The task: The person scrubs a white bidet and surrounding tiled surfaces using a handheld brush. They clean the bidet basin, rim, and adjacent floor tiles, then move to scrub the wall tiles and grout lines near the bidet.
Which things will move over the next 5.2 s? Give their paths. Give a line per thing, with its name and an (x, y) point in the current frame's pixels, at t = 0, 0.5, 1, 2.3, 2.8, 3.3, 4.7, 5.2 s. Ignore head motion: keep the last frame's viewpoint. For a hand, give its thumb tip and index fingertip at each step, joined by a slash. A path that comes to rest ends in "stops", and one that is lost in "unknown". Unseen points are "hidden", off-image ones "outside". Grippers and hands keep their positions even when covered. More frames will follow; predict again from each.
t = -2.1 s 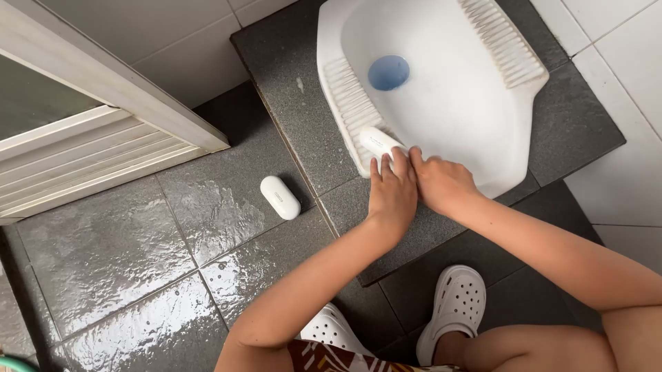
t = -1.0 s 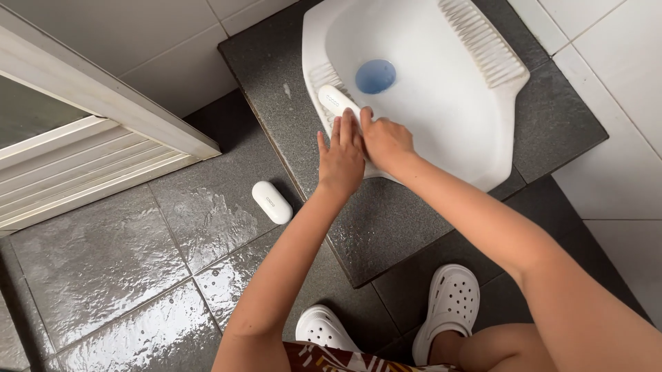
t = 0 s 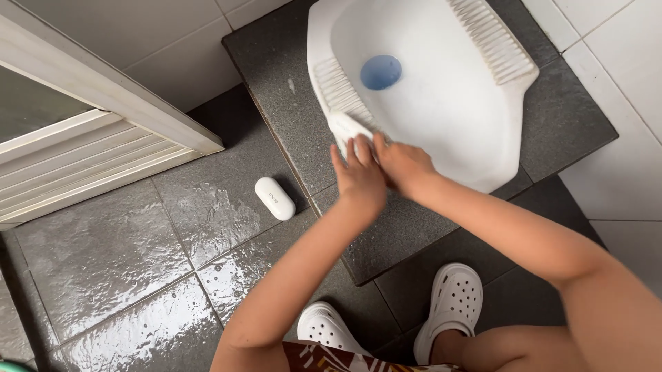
white handled scrub brush: (358, 135) (348, 109) (372, 132) (359, 137) (343, 111) (369, 131) (369, 136) (339, 93)
left hand: (372, 179)/(368, 148) (355, 156)/(353, 122) (380, 176)/(381, 145) (367, 165)/(373, 139) (352, 144)/(352, 109) (386, 166)/(381, 131) (385, 168)/(381, 139) (345, 125)/(348, 91)
right hand: (394, 162)/(383, 140) (378, 135)/(370, 114) (405, 158)/(398, 137) (378, 173)/(389, 161) (373, 145)/(366, 119) (398, 163)/(396, 138) (399, 176)/(393, 144) (366, 119)/(359, 98)

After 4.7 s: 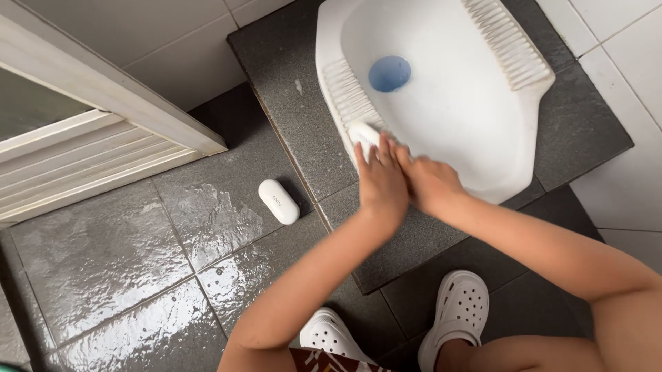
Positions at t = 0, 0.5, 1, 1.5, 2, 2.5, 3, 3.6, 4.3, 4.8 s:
white handled scrub brush: (380, 145) (349, 99) (385, 133) (361, 95) (369, 134) (362, 136) (361, 109) (381, 137) (372, 123) (358, 101)
left hand: (396, 179)/(392, 148) (355, 133)/(358, 97) (398, 171)/(396, 133) (360, 133)/(367, 96) (381, 170)/(381, 133) (369, 171)/(371, 138) (363, 150)/(369, 111) (390, 172)/(393, 137) (382, 169)/(384, 133) (354, 152)/(362, 110)
right hand: (410, 187)/(403, 153) (376, 126)/(369, 104) (415, 166)/(411, 141) (385, 132)/(380, 106) (398, 172)/(394, 146) (388, 176)/(386, 147) (391, 142)/(385, 115) (408, 174)/(407, 143) (404, 166)/(397, 130) (379, 129)/(380, 109)

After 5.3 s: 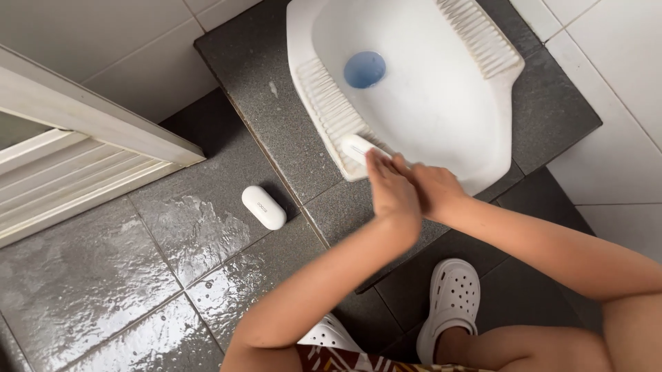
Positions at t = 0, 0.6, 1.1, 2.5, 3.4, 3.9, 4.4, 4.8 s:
white handled scrub brush: (375, 157) (512, 164) (545, 114) (487, 17) outside outside outside outside
left hand: (395, 200)/(394, 168) (495, 206)/(508, 168) (539, 162)/(544, 123) (477, 63)/(482, 28) (448, 34)/outside (367, 21)/outside (351, 14)/outside (328, 23)/outside
right hand: (408, 198)/(403, 177) (520, 191)/(533, 167) (555, 139)/(561, 110) (508, 48)/(499, 21) outside outside outside outside

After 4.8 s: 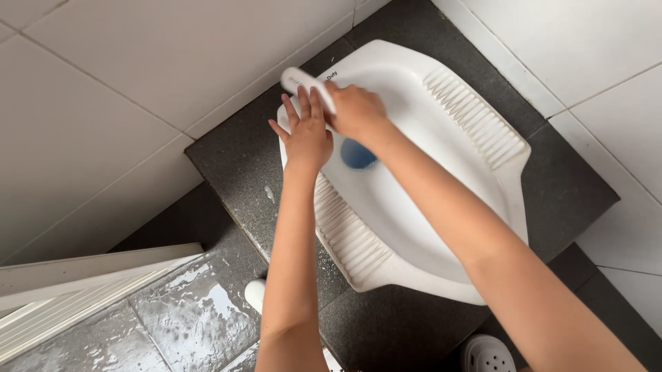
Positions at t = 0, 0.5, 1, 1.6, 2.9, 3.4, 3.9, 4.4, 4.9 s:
white handled scrub brush: (317, 93) (299, 122) (410, 57) (463, 118) (433, 237) (476, 257) (462, 252) (471, 251) (467, 243)
left hand: (323, 138)/(310, 94) (307, 142)/(308, 98) (316, 138)/(313, 100) (416, 166)/(433, 125) (419, 254)/(418, 218) (455, 267)/(465, 240) (443, 260)/(445, 236) (456, 259)/(462, 238) (451, 256)/(453, 230)
right hand: (324, 113)/(327, 87) (324, 144)/(313, 115) (406, 75)/(428, 56) (473, 147)/(472, 112) (440, 253)/(424, 243) (492, 275)/(492, 267) (472, 267)/(462, 249) (477, 264)/(471, 251) (468, 256)/(470, 242)

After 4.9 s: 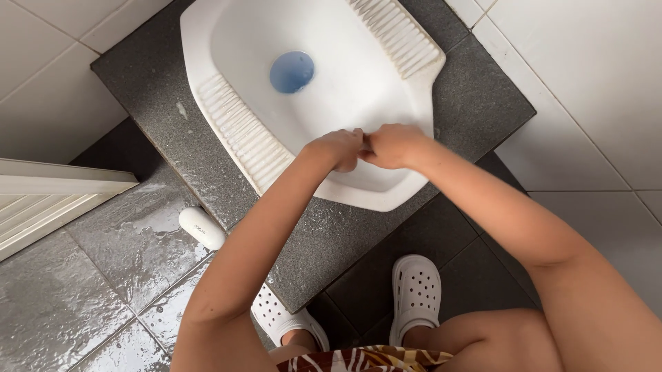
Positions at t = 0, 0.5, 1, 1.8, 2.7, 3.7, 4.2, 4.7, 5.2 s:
white handled scrub brush: (362, 148) (353, 138) (374, 166) (413, 140) (411, 107) (405, 93) (393, 74) (360, 129) (353, 71)
left hand: (346, 160)/(355, 139) (344, 156)/(353, 136) (361, 172)/(371, 158) (400, 178)/(406, 134) (405, 147)/(406, 101) (400, 148)/(400, 88) (387, 126)/(390, 70) (358, 150)/(364, 123) (344, 111)/(341, 67)
right hand: (356, 156)/(367, 148) (348, 150)/(364, 154) (373, 175)/(390, 178) (419, 156)/(435, 158) (428, 119)/(435, 128) (417, 111)/(416, 107) (401, 95)/(401, 78) (364, 144)/(363, 129) (360, 87)/(350, 61)

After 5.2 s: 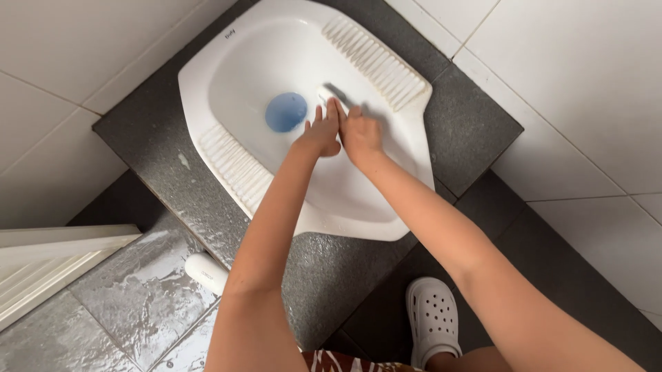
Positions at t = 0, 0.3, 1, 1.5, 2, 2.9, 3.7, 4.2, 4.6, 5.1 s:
white handled scrub brush: (340, 109) (363, 134) (387, 127) (399, 138) (397, 134) (384, 138) (361, 133) (376, 149) (342, 179) (349, 143)
left hand: (336, 146)/(329, 105) (350, 173)/(352, 135) (373, 156)/(373, 121) (392, 177)/(387, 136) (397, 175)/(386, 131) (374, 174)/(371, 136) (347, 168)/(352, 128) (357, 184)/(366, 144) (341, 189)/(346, 173) (332, 181)/(340, 142)
right hand: (349, 122)/(337, 99) (368, 151)/(361, 129) (391, 141)/(387, 137) (406, 155)/(400, 143) (406, 158)/(405, 142) (396, 154)/(391, 147) (367, 149)/(372, 154) (393, 168)/(392, 167) (347, 194)/(359, 189) (356, 158)/(367, 161)

